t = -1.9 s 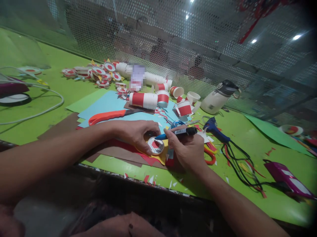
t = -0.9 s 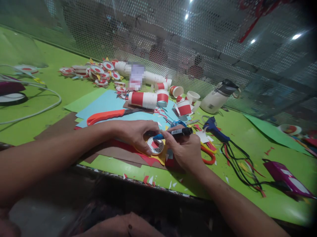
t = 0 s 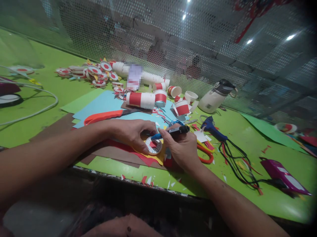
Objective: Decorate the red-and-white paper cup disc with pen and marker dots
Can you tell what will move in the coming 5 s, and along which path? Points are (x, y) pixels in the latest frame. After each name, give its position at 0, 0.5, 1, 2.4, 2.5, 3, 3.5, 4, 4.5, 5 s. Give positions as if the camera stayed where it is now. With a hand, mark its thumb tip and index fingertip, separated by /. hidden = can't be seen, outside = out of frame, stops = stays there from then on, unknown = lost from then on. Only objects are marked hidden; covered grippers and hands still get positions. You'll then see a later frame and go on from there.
blue and black marker pen: (170, 132) (177, 132) (172, 133) (171, 135) (172, 134) (175, 133) (173, 133) (171, 137) (170, 139) (177, 133)
right hand: (160, 129)/(166, 138) (166, 128)/(167, 132) (161, 130)/(163, 135) (157, 132)/(163, 141) (161, 130)/(165, 138) (164, 129)/(168, 137) (161, 131)/(165, 140) (158, 133)/(161, 140) (157, 137)/(160, 141) (166, 127)/(168, 136)

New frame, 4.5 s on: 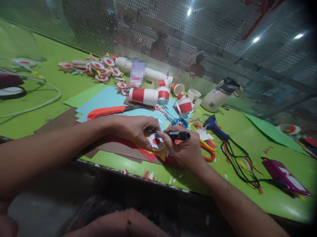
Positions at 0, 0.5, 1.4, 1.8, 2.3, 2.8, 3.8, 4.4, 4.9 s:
blue and black marker pen: (173, 135) (181, 129) (216, 107) (185, 120) (223, 113) (177, 129) (174, 131) (181, 131) (177, 130)
right hand: (160, 133)/(163, 138) (169, 124)/(171, 132) (207, 101)/(209, 115) (178, 117)/(190, 126) (213, 105)/(207, 115) (167, 127)/(167, 131) (163, 130)/(166, 137) (171, 127)/(172, 135) (168, 126)/(168, 132)

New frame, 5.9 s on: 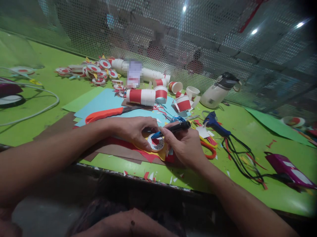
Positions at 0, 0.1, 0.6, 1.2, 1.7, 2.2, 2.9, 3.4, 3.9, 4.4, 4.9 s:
blue and black marker pen: (171, 130) (171, 130) (171, 133) (173, 129) (171, 130) (171, 130) (167, 133) (167, 132) (167, 131) (170, 129) (180, 127)
right hand: (160, 129)/(161, 133) (159, 130)/(159, 134) (160, 132)/(161, 135) (162, 126)/(164, 134) (161, 128)/(162, 136) (159, 129)/(162, 138) (158, 128)/(163, 140) (158, 128)/(165, 139) (158, 126)/(165, 139) (164, 124)/(168, 137) (170, 121)/(170, 128)

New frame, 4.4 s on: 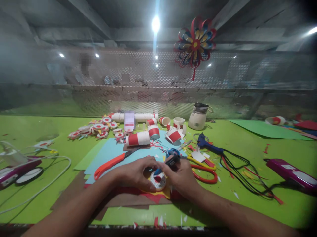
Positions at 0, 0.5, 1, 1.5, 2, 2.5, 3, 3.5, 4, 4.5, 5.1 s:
blue and black marker pen: (166, 165) (172, 161) (168, 163) (167, 164) (165, 162) (165, 163) (169, 161) (167, 162) (167, 163) (166, 162) (174, 159)
right hand: (159, 162)/(166, 172) (162, 158)/(165, 164) (160, 165)/(162, 168) (159, 166)/(161, 168) (156, 167)/(163, 174) (154, 165)/(165, 174) (158, 163)/(168, 173) (158, 165)/(167, 175) (157, 165)/(166, 174) (157, 165)/(167, 174) (164, 157)/(173, 169)

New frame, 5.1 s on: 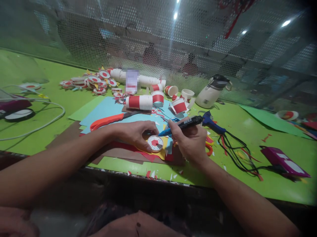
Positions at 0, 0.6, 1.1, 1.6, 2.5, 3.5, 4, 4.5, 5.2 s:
blue and black marker pen: (180, 126) (172, 129) (169, 130) (168, 130) (167, 130) (171, 129) stops
right hand: (169, 121)/(175, 135) (159, 127)/(164, 132) (157, 128)/(161, 133) (156, 130)/(160, 133) (154, 131)/(159, 137) (160, 128)/(164, 132) (159, 129)/(162, 135) (158, 128)/(161, 134) (160, 127)/(164, 136)

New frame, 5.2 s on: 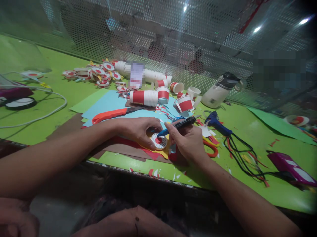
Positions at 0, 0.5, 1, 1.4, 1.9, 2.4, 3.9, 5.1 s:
blue and black marker pen: (176, 127) (175, 128) (175, 127) (182, 125) (177, 128) (174, 128) (198, 111) (195, 112)
right hand: (165, 125)/(169, 134) (163, 127)/(167, 136) (166, 124)/(172, 138) (169, 121)/(172, 132) (166, 126)/(169, 135) (162, 127)/(168, 137) (189, 112)/(192, 120) (191, 110)/(192, 116)

